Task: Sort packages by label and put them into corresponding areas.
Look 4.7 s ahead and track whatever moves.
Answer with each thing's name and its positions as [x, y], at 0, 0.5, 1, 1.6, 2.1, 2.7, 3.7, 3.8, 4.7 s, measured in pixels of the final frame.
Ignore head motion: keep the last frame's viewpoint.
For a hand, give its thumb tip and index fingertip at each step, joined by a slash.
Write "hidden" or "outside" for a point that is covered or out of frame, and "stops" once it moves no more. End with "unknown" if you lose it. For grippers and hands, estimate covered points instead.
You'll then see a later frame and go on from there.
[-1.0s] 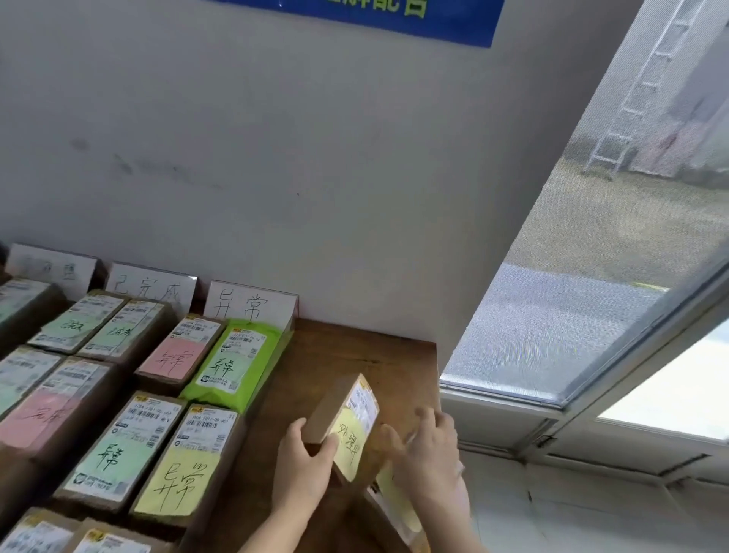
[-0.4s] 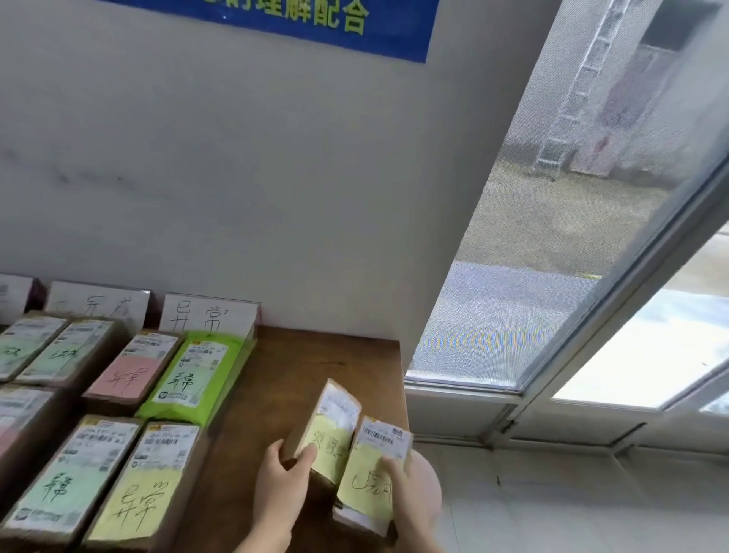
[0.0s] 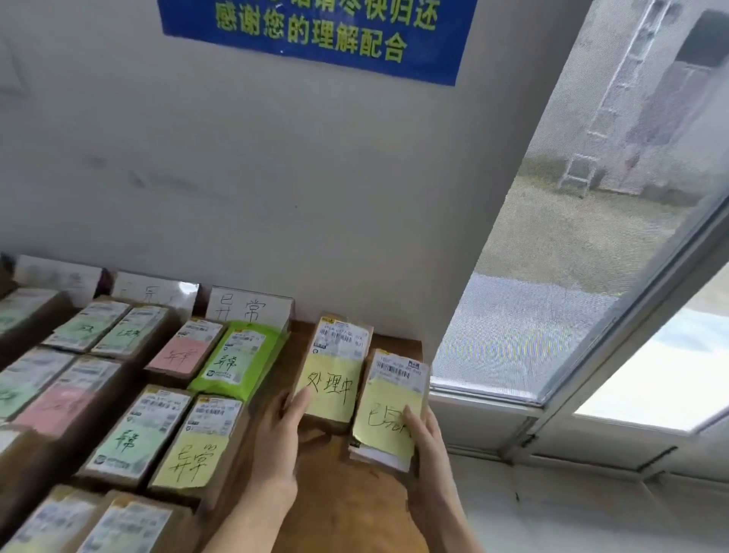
cardboard box with yellow 处理中 note: [333, 374] [182, 446] outside outside outside outside outside outside outside
cardboard box with yellow 已完成 note: [390, 409] [272, 471] outside outside outside outside outside outside outside
left hand: [313, 382]/[304, 382] [128, 499]/[162, 463] outside outside outside outside outside outside outside
right hand: [395, 413]/[397, 391] [288, 491]/[305, 458] outside outside outside outside outside outside outside

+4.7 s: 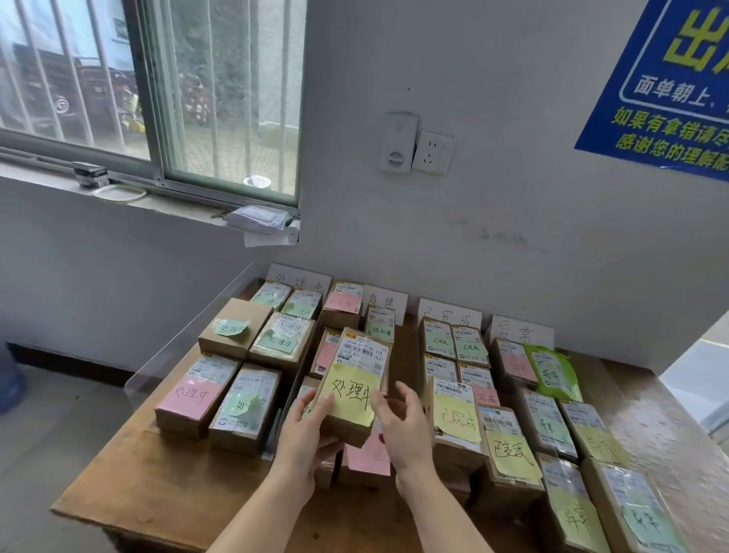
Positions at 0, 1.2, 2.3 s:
cardboard box with yellow 处理中 note: [353, 384] [275, 273] [267, 280]
left hand: [334, 394]/[329, 389] [255, 277]/[255, 269] [255, 288]/[251, 285]
right hand: [370, 389]/[388, 379] [280, 283]/[281, 281] [269, 294]/[277, 292]

